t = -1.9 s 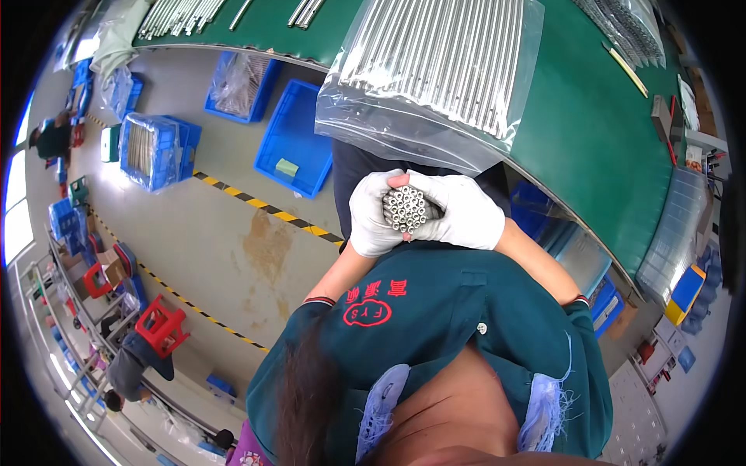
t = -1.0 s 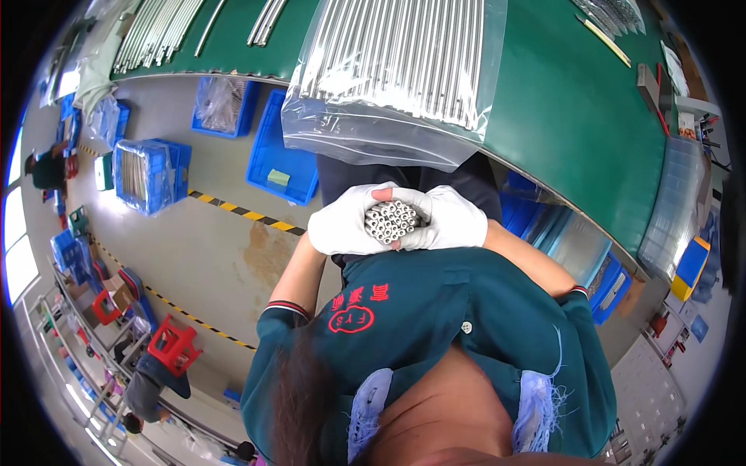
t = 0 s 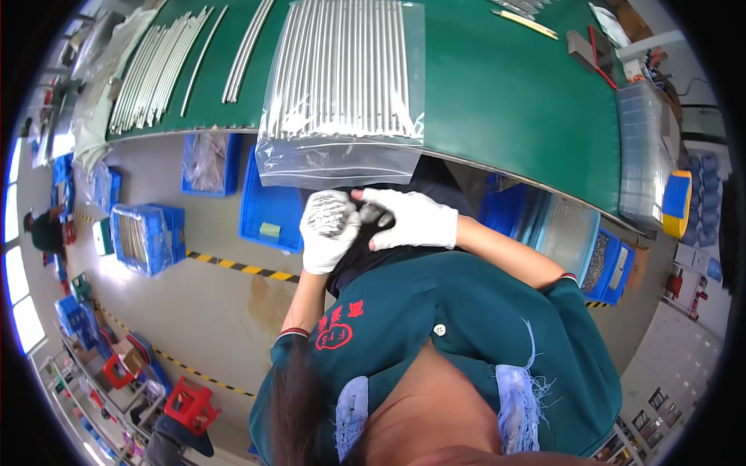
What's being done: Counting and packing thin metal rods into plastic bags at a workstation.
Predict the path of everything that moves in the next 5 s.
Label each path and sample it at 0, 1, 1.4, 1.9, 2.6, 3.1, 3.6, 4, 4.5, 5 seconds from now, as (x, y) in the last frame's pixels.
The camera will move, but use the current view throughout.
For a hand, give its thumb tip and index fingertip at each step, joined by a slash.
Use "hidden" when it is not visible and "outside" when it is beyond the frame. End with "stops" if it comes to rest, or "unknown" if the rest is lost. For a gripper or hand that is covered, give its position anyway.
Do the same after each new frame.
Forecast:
bundle of thin metal rods: (333, 217) (405, 219) (339, 206) (309, 206) (379, 185) (415, 177) (424, 190) stops
red air blow gun: hidden hidden hidden hidden hidden (519, 291) (566, 287) (520, 249) (517, 232) (519, 223)
left hand: (354, 213)/(344, 200) (395, 210)/(397, 188) (384, 204)/(384, 184) (328, 191)/(311, 172) (392, 192)/(391, 172) (425, 187)/(426, 167) (431, 203)/(433, 179) (429, 203)/(435, 179) (424, 208)/(430, 184) (427, 210)/(433, 185)
right hand: (374, 248)/(355, 188) (386, 211)/(391, 217) (338, 213)/(330, 192) (571, 74)/(549, 61) (514, 272)/(502, 281) (517, 288)/(514, 290) (564, 286)/(567, 280) (521, 266)/(518, 238) (520, 239)/(510, 228) (519, 233)/(510, 226)

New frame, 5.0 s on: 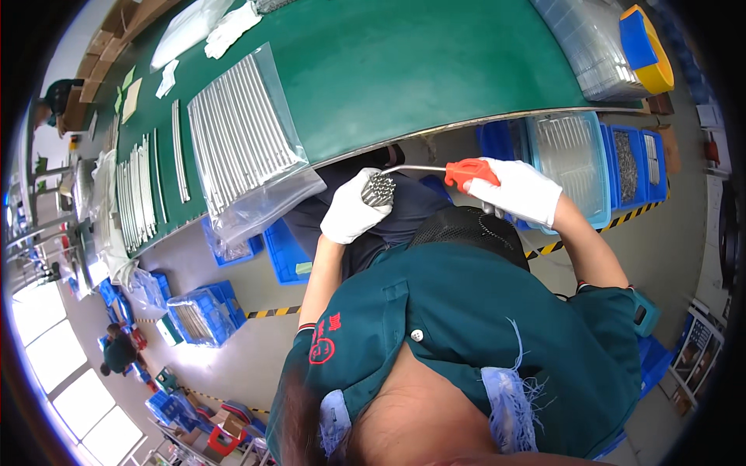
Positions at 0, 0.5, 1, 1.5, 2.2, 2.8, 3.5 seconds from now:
red air blow gun: (469, 174) (469, 183) (476, 177) (477, 186) (483, 185) (477, 180) (470, 178)
right hand: (467, 184)/(467, 180) (468, 196)/(465, 191) (472, 188)/(470, 185) (473, 197)/(473, 196) (480, 197)/(479, 194) (473, 192)/(471, 183) (468, 190)/(468, 181)

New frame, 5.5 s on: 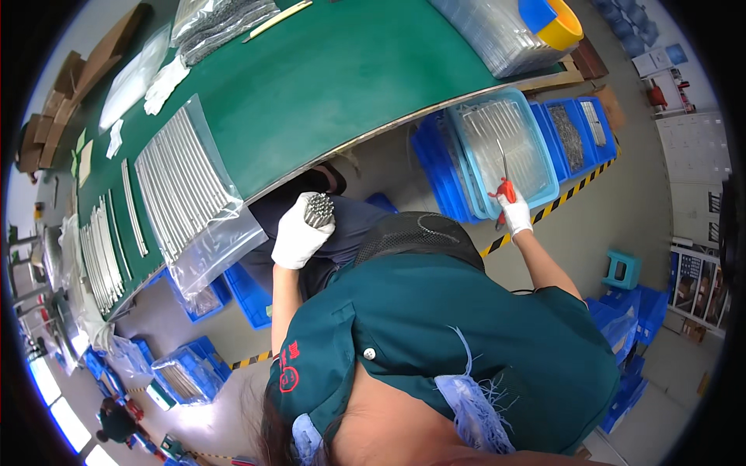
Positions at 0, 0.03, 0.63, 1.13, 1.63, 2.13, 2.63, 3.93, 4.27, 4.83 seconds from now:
bundle of thin metal rods: (318, 211) (318, 211) (323, 214) (314, 220) (271, 267) (278, 267) (292, 280) (300, 292) (300, 293) (297, 278)
red air blow gun: (506, 192) (505, 194) (512, 215) hidden hidden hidden hidden hidden hidden hidden
left hand: (330, 216)/(320, 199) (330, 216)/(320, 199) (337, 215)/(327, 197) (333, 215)/(321, 202) (289, 258)/(263, 252) (306, 258)/(269, 249) (321, 275)/(282, 261) (316, 291)/(299, 271) (322, 293)/(301, 272) (319, 274)/(297, 259)
right hand: (496, 192)/(502, 183) (496, 197)/(503, 187) (509, 241)/(522, 248) (367, 176)/(365, 185) (278, 266)/(257, 248) (288, 282)/(254, 257) (301, 293)/(265, 275) (320, 289)/(281, 290) (315, 293)/(281, 291) (306, 283)/(268, 269)

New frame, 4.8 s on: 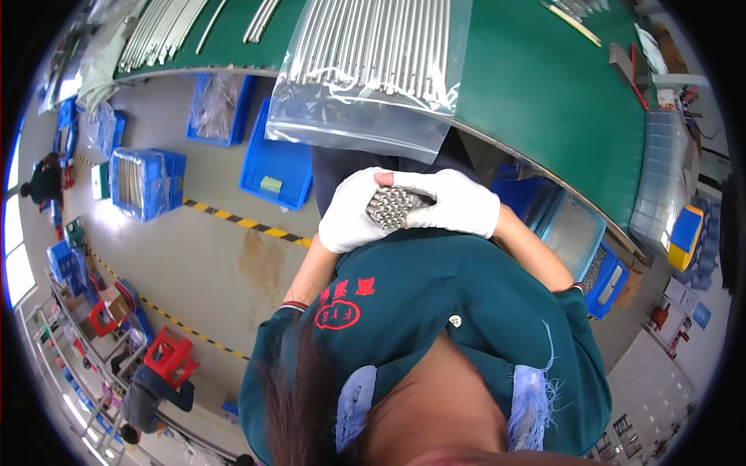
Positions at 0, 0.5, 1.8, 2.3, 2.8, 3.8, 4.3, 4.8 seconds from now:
bundle of thin metal rods: (390, 207) (302, 194) (527, 30) (563, 94) (563, 94) (564, 93) (561, 93) (549, 149)
clear plastic bag of metal rods: (371, 65) (371, 65) (371, 65) (371, 65) (382, 41) (375, 51) (384, 36) (436, 58)
left hand: (406, 219)/(398, 188) (259, 170)/(254, 161) (562, 50)/(544, 29) (387, 89)/(366, 8) (367, 125)/(378, 78) (329, 112)/(340, 74) (467, 112)/(461, 106) (432, 123)/(438, 99)
right hand: (407, 224)/(377, 176) (488, 183)/(462, 154) (484, 62)/(491, 44) (580, 103)/(560, 82) (581, 106)/(557, 81) (581, 103)/(560, 79) (577, 100)/(556, 79) (552, 224)/(521, 178)

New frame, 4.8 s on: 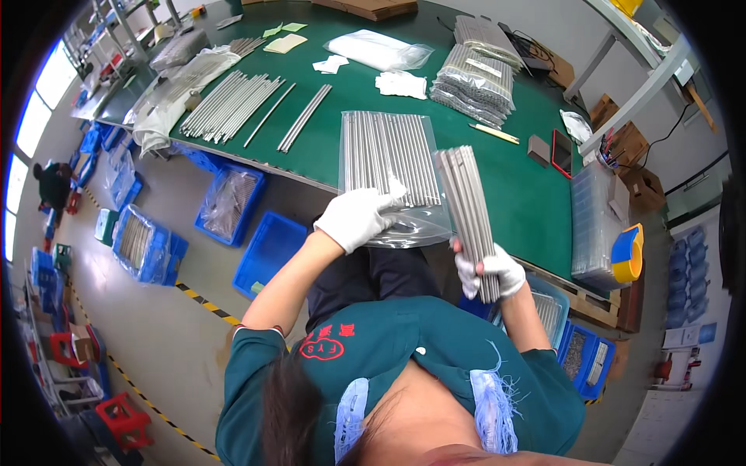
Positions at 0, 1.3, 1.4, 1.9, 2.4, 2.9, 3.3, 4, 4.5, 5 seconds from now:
clear plastic bag of metal rods: (392, 172) (389, 168) (388, 168) (388, 167) (382, 166) (379, 189) stops
left hand: (391, 220)/(395, 204) (438, 290)/(444, 282) (433, 285)/(435, 280) (424, 206)/(424, 172) (403, 196)/(401, 162) (373, 226)/(369, 186) (388, 239)/(390, 194) (380, 246)/(376, 208) (377, 250)/(374, 199) (376, 248)/(371, 203)
right hand: (482, 269)/(456, 248) (429, 188)/(402, 182) (438, 212)/(414, 203) (427, 219)/(438, 192) (396, 210)/(401, 216) (379, 301)/(366, 291) (390, 236)/(363, 268) (376, 249)/(379, 281) (379, 250)/(382, 282) (384, 248)/(385, 281)

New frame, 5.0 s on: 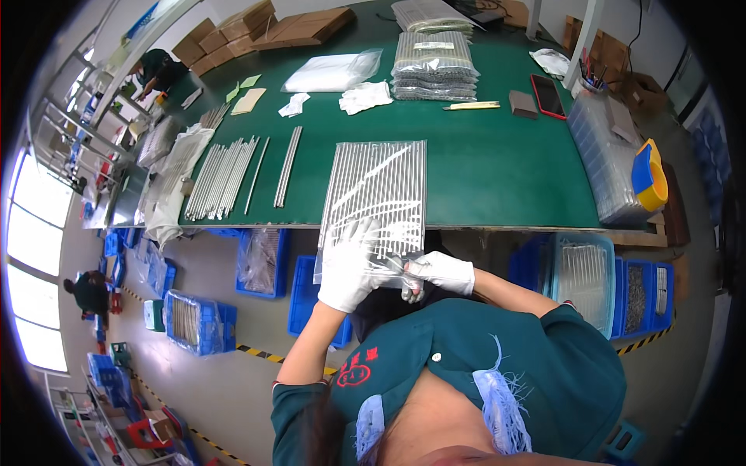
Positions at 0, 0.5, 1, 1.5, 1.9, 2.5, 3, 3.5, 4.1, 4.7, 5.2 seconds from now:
clear plastic bag of metal rods: (373, 210) (374, 210) (375, 210) (378, 209) (380, 210) (415, 222) (421, 201) stops
left hand: (397, 265)/(377, 225) (401, 252)/(380, 203) (412, 265)/(405, 232) (326, 254)/(338, 257) (334, 250)/(344, 251) (372, 271)/(383, 274) (374, 251)/(381, 252) (383, 250)/(394, 251) (403, 254)/(412, 252) stops
right hand: (403, 263)/(415, 293) (403, 269)/(412, 295) (419, 268)/(410, 298) (407, 260)/(406, 292) (408, 259)/(406, 292) (468, 259)/(452, 275) (463, 254)/(457, 276) (467, 236)/(473, 201) (474, 230)/(473, 213) (467, 229)/(466, 211) (461, 228)/(458, 212)

